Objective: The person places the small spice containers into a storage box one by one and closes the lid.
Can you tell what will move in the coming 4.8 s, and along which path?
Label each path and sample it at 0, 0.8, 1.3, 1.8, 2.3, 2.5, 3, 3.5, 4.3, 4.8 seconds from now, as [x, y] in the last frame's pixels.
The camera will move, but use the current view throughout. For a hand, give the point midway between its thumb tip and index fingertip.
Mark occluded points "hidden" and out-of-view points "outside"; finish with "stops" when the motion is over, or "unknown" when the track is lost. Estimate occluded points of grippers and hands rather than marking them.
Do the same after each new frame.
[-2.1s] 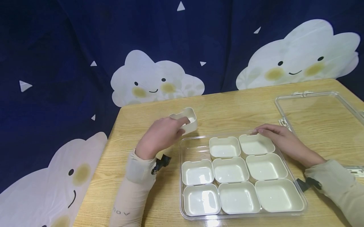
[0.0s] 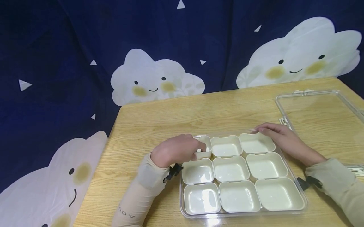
left hand: [200, 157] [201, 165] [202, 165] [203, 162] [207, 160] [209, 158] [206, 143] [199, 132] [194, 134] [195, 133]

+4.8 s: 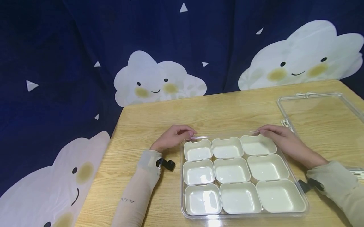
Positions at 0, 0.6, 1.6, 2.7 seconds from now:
right hand: [260, 131] [260, 131] [259, 131] [295, 110]

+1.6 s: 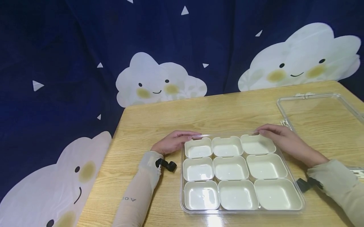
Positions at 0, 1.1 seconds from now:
right hand: [259, 131] [294, 110]

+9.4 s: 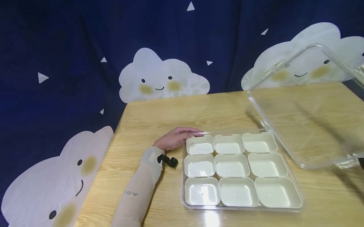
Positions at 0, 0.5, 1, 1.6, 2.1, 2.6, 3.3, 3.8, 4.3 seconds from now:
clear box lid with white latches: hidden hidden [291, 94] [268, 95] [249, 100] [227, 112] [229, 122] [232, 120] [233, 118]
left hand: [199, 134] [199, 134] [199, 133] [199, 133] [199, 131] [193, 120] [189, 118] [187, 115] [188, 112]

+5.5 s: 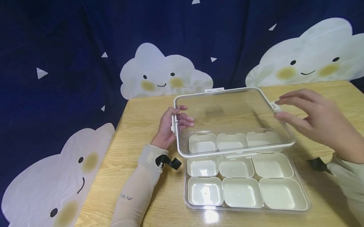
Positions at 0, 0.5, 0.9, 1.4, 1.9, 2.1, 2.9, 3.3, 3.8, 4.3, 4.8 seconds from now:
clear box lid with white latches: [230, 122] [234, 125] [237, 130] [238, 134] [241, 142] [240, 145] [243, 162] [244, 165] [244, 166] stops
left hand: [184, 108] [186, 111] [189, 112] [192, 116] [194, 117] [193, 118] [191, 129] [192, 131] [192, 132] [192, 136] [192, 136]
right hand: [276, 110] [284, 104] [275, 110] [273, 117] [273, 121] [271, 120] [276, 125] [275, 127] [275, 128] [275, 130] [275, 132]

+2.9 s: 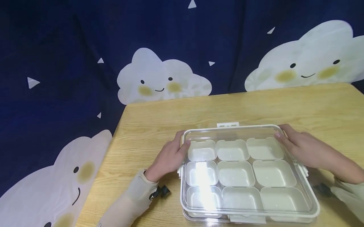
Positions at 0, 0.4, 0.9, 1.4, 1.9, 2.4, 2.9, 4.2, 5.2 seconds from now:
clear box lid with white latches: [243, 169] [244, 172] [244, 173] stops
left hand: [190, 135] [190, 137] [191, 138] [191, 142] [191, 143] [191, 142] [191, 141] [194, 143] [190, 143]
right hand: [276, 130] [276, 132] [276, 133] [276, 135] [276, 137] [276, 138] [276, 138] [277, 138] [282, 142]

